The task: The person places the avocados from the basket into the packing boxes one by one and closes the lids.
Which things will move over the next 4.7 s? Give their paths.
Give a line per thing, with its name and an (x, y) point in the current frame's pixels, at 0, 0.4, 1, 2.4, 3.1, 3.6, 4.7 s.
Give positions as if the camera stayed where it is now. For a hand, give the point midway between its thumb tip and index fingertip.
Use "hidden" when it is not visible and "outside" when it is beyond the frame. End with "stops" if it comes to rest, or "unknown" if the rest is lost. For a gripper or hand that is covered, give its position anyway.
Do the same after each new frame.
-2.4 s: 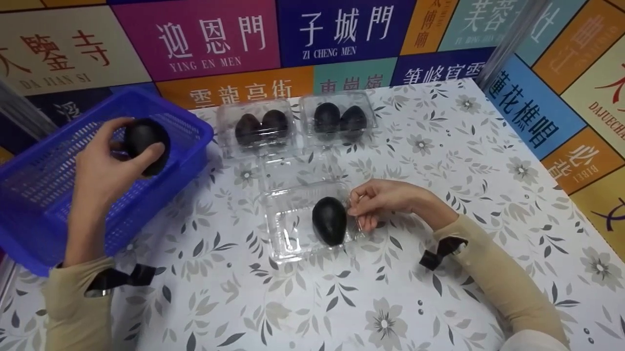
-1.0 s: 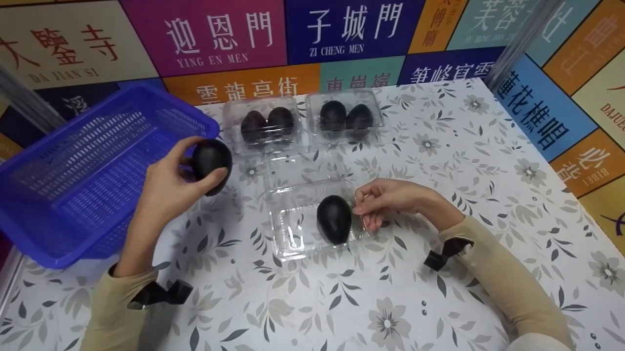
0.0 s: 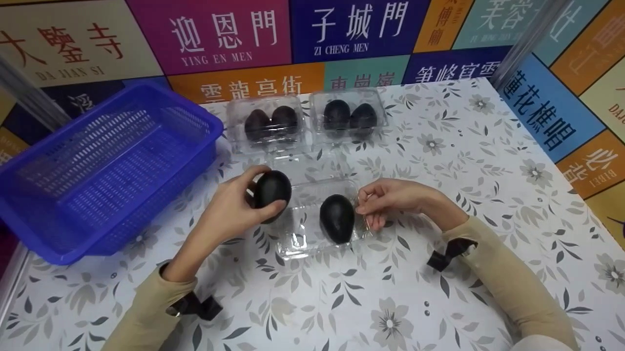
dark avocado: (272, 195) (284, 202) (300, 211) (306, 218) stops
left hand: (285, 183) (297, 191) (315, 199) (321, 212) (316, 202) (300, 187) (276, 183)
right hand: (367, 208) (367, 208) (368, 208) (367, 208) (367, 207) (363, 186) (356, 174)

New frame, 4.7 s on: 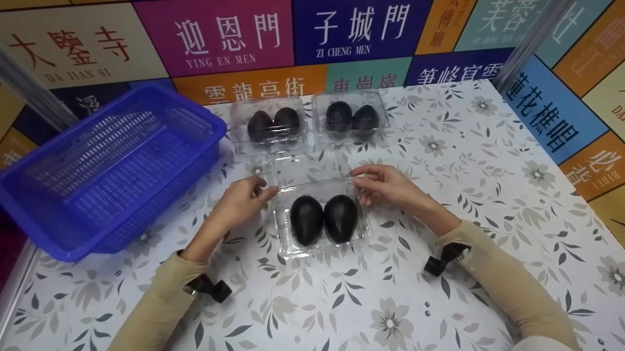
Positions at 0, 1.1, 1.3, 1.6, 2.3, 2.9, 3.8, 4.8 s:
left hand: (278, 183) (280, 189) (279, 189) (279, 186) (280, 182) (280, 180) (277, 180) (281, 196)
right hand: (357, 175) (360, 183) (361, 183) (361, 181) (363, 173) (364, 173) (367, 171) (369, 189)

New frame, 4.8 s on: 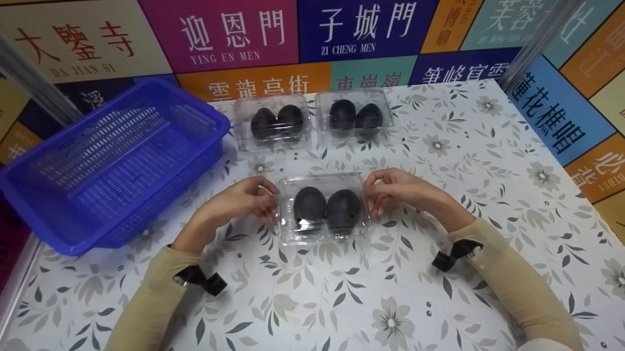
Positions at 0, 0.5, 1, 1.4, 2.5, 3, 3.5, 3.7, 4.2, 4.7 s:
dark avocado: (310, 209) (308, 197) (307, 189) (306, 189) (307, 183) stops
clear plastic clamshell box: (323, 209) (321, 199) (320, 188) (319, 188) (320, 183) stops
left hand: (284, 193) (282, 187) (282, 183) (281, 186) (288, 204) stops
right hand: (372, 188) (368, 180) (366, 174) (367, 179) (369, 203) (365, 198) stops

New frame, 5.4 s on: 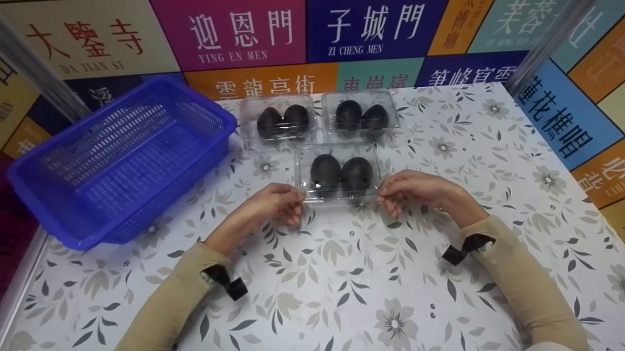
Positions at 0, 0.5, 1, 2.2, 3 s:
dark avocado: (325, 175) (335, 170) (343, 168) (351, 162) (350, 163)
clear plastic clamshell box: (338, 175) (348, 172) (357, 169) (365, 163) (364, 163)
left hand: (311, 196) (321, 191) (331, 188) (339, 181) unknown
right hand: (388, 193) (397, 190) (406, 187) (413, 180) unknown

